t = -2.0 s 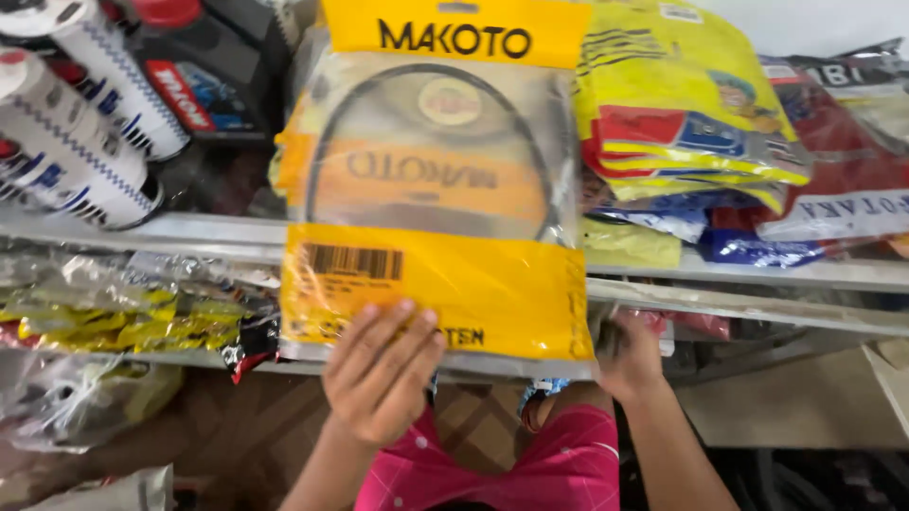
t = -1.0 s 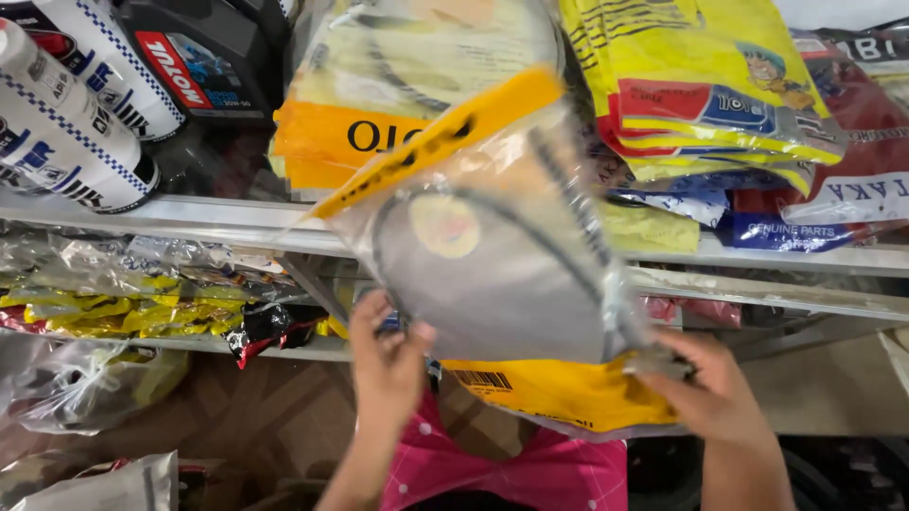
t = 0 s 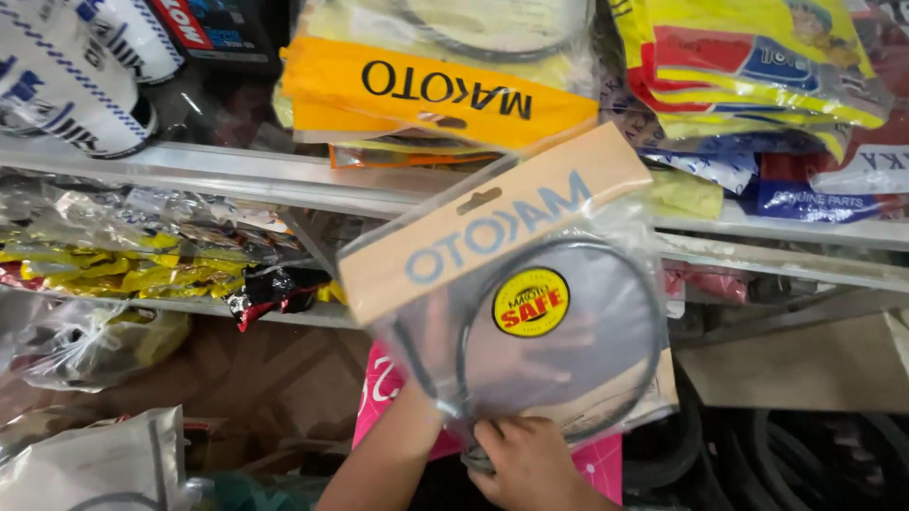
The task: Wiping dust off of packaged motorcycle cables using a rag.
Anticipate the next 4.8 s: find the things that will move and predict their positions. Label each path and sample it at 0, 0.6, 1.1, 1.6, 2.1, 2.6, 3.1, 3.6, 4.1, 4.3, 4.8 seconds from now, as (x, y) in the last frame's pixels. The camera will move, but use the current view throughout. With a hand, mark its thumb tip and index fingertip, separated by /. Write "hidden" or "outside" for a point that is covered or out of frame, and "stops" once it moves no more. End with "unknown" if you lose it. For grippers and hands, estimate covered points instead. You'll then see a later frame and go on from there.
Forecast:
yellow and clear Makoto cable package: (518, 305) (539, 304) (581, 329) (597, 290) (520, 347) (722, 438) (560, 352) (573, 323) (580, 317) (570, 321) (575, 328)
gray-brown rag: (480, 454) (703, 309) (731, 291) (719, 337) (528, 494) (533, 482) (599, 333) (644, 288) (549, 290) (617, 264) (541, 309)
left hand: (434, 294)/(465, 255) (428, 295)/(503, 265) (366, 261)/(494, 249) (496, 373)/(462, 320) (553, 429)/(514, 342) (582, 449)/(612, 383) (492, 266)/(508, 257) (498, 221)/(550, 253) (513, 236)/(538, 261) (508, 234)/(539, 259) (535, 278)/(541, 274)
right hand: (473, 463)/(484, 438) (733, 311)/(717, 274) (734, 304)/(731, 274) (737, 361)/(744, 323) (513, 486)/(519, 444) (517, 461)/(543, 438) (631, 359)/(629, 325) (689, 278)/(690, 271) (531, 300)/(529, 283) (612, 272)/(610, 255) (530, 310)/(529, 298)

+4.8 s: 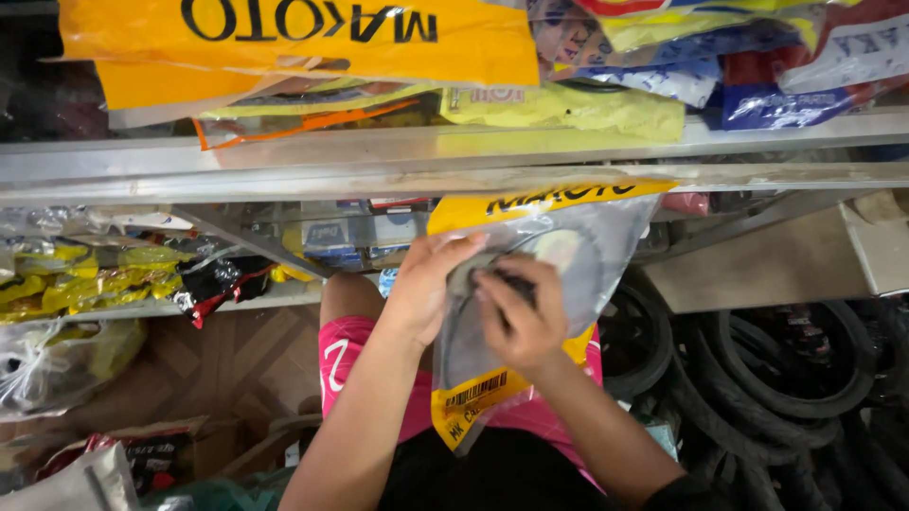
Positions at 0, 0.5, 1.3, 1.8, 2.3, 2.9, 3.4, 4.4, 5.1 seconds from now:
yellow and clear Makoto cable package: (533, 291) (524, 283) (530, 302) (553, 309) (540, 302) (547, 286) (528, 289) (558, 249) (532, 226)
gray-brown rag: (490, 278) (510, 285) (546, 299) (643, 235) (579, 250) (500, 290) (647, 237) (700, 209) (480, 262)
left hand: (480, 243)/(488, 236) (477, 286)/(477, 249) (454, 249)/(479, 250) (469, 260)/(506, 262) (426, 253)/(517, 267) (431, 265)/(491, 279) (395, 259)/(449, 253) (453, 255)/(504, 241) (404, 219)/(441, 212)
right hand: (479, 282)/(476, 268) (499, 293)/(496, 277) (536, 279)/(536, 267) (626, 222)/(643, 199) (576, 241)/(573, 234) (501, 293)/(489, 291) (665, 218)/(669, 219) (712, 189)/(718, 189) (488, 310)/(466, 283)

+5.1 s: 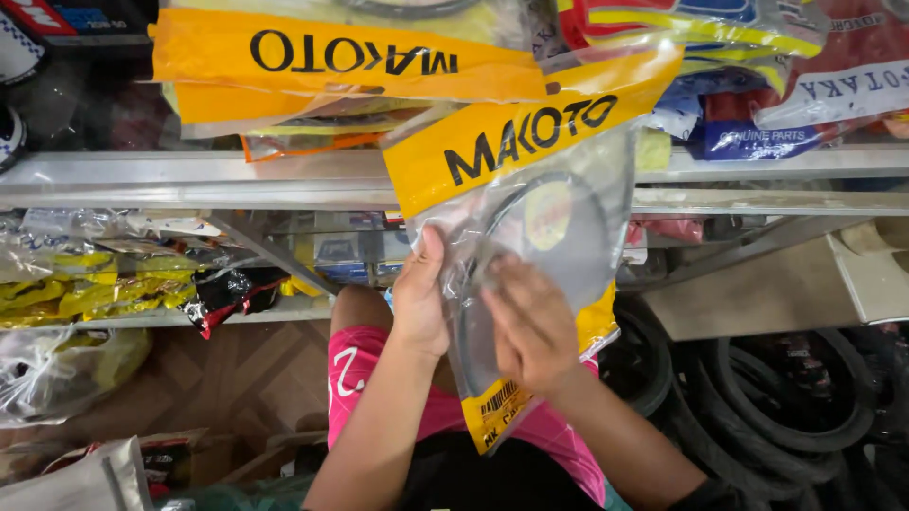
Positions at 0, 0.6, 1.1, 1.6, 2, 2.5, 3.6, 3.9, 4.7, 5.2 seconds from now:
yellow and clear Makoto cable package: (537, 241) (533, 244) (512, 263) (506, 271) (504, 270) (488, 265) (494, 255) (566, 317) (479, 365) (464, 364)
gray-brown rag: (490, 270) (499, 267) (582, 174) (535, 189) (598, 181) (583, 191) (638, 247) (595, 248) (660, 281) (487, 327)
left hand: (422, 231)/(455, 227) (425, 238)/(460, 236) (406, 237)/(453, 221) (396, 251)/(442, 235) (394, 249)/(441, 235) (373, 244)/(418, 229) (375, 277)/(425, 255) (348, 279)/(303, 254) (484, 346)/(475, 330) (468, 359)/(478, 333)
right hand: (496, 313)/(478, 287) (494, 283)/(481, 271) (563, 186)/(567, 161) (525, 205)/(531, 181) (583, 174)/(581, 162) (575, 195)/(568, 167) (645, 258)/(662, 237) (620, 276)/(613, 234) (685, 281)/(685, 278) (493, 355)/(490, 331)

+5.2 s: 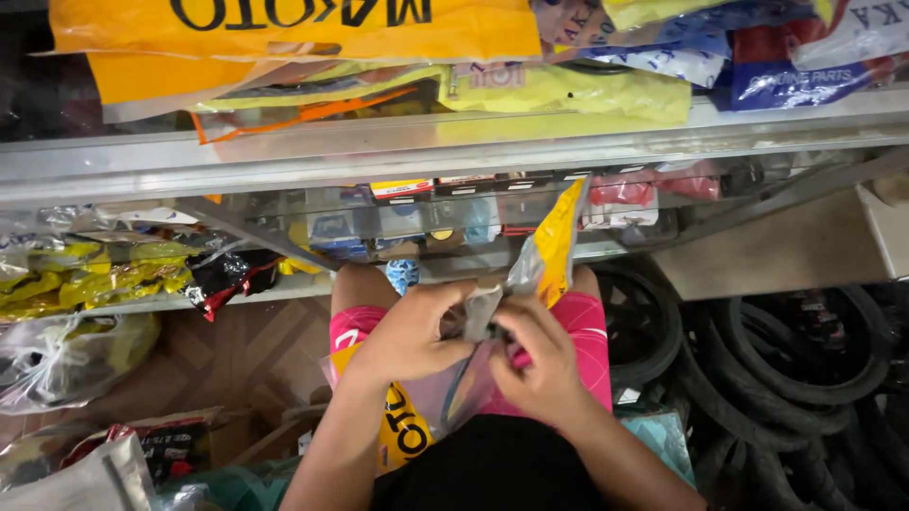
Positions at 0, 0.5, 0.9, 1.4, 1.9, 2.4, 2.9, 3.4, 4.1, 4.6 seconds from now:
yellow and clear Makoto cable package: (462, 355) (455, 351) (456, 352) (453, 350) (447, 352) (446, 348) (448, 333) (449, 337) (474, 355) (464, 351)
gray-brown rag: (486, 312) (535, 275) (522, 277) (590, 255) (507, 282) (520, 291) (611, 261) (574, 285) (535, 287) (583, 273)
left hand: (466, 349)/(476, 320) (469, 336)/(501, 271) (491, 309)/(494, 311) (494, 315)/(511, 287) (489, 321)/(484, 267) (474, 281)/(475, 296) (458, 329)/(463, 278) (453, 322)/(465, 276) (481, 353)/(446, 350) (466, 351)/(442, 345)
right hand: (493, 342)/(489, 317) (561, 290)/(557, 265) (541, 288)/(538, 276) (647, 237)/(647, 235) (523, 282)/(526, 273) (553, 262)/(545, 253) (644, 273)/(636, 266) (572, 312)/(582, 270) (518, 307)/(526, 297) (590, 234)/(594, 253)

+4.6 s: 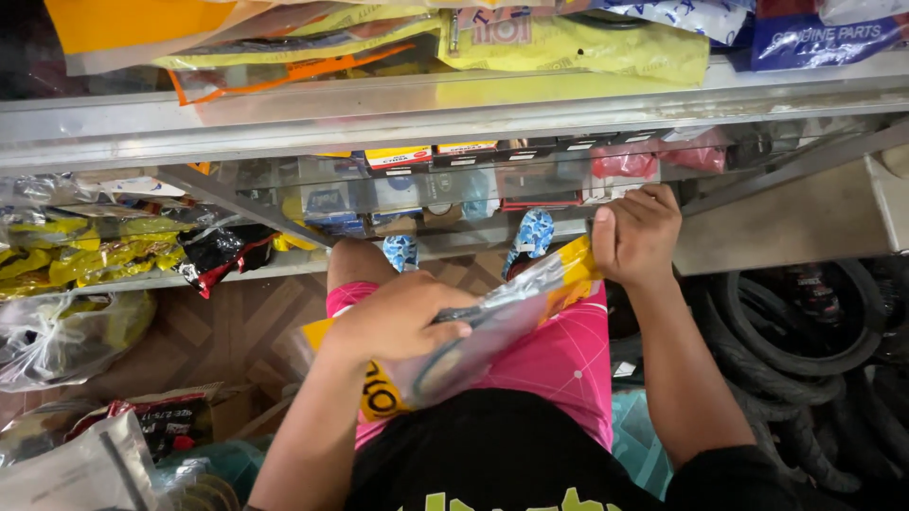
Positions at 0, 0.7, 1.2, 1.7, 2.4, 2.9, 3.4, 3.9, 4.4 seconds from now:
yellow and clear Makoto cable package: (469, 329) (558, 285) (566, 274) (547, 247) (540, 251) (535, 230) (555, 212) (521, 230) (525, 227)
gray-brown rag: (594, 248) (692, 220) (612, 155) (585, 195) (699, 146) (671, 219) (510, 249) (608, 118) (639, 90)
left hand: (471, 329)/(446, 323) (485, 338)/(526, 272) (471, 361)/(500, 274) (444, 360)/(460, 234) (462, 390)/(474, 248) (395, 330)/(417, 266) (453, 295)/(475, 263) (432, 275)/(458, 238) (432, 270)/(459, 231)
right hand: (601, 208)/(604, 229) (714, 288)/(743, 230) (570, 246)/(609, 171) (537, 276)/(565, 213) (624, 227)/(658, 159) (677, 199)/(674, 233) (466, 344)/(472, 273) (524, 199)/(553, 140) (536, 178)/(578, 98)

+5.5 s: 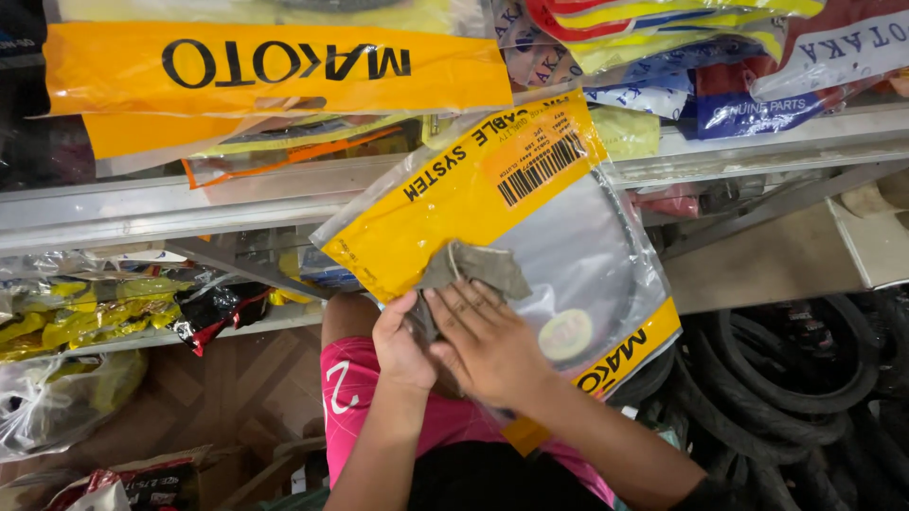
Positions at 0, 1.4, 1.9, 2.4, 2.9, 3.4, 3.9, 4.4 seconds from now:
yellow and clear Makoto cable package: (511, 263) (488, 251) (488, 251) (456, 272) (536, 302) (522, 322) (555, 241) (541, 268)
gray-brown rag: (469, 281) (528, 338) (503, 288) (590, 236) (610, 260) (561, 283) (455, 292) (496, 299)
left hand: (394, 294)/(418, 284) (385, 287)/(418, 246) (380, 296)/(413, 272) (356, 317)/(391, 277) (304, 316)/(251, 295) (483, 342)/(489, 326) (481, 361)/(477, 317) (458, 373)/(458, 267)
right hand: (430, 346)/(425, 294) (483, 394)/(499, 345) (468, 333)/(472, 289) (576, 245)/(583, 220) (606, 263)/(603, 273) (574, 252)/(566, 244) (493, 358)/(488, 341) (504, 319)/(497, 273)

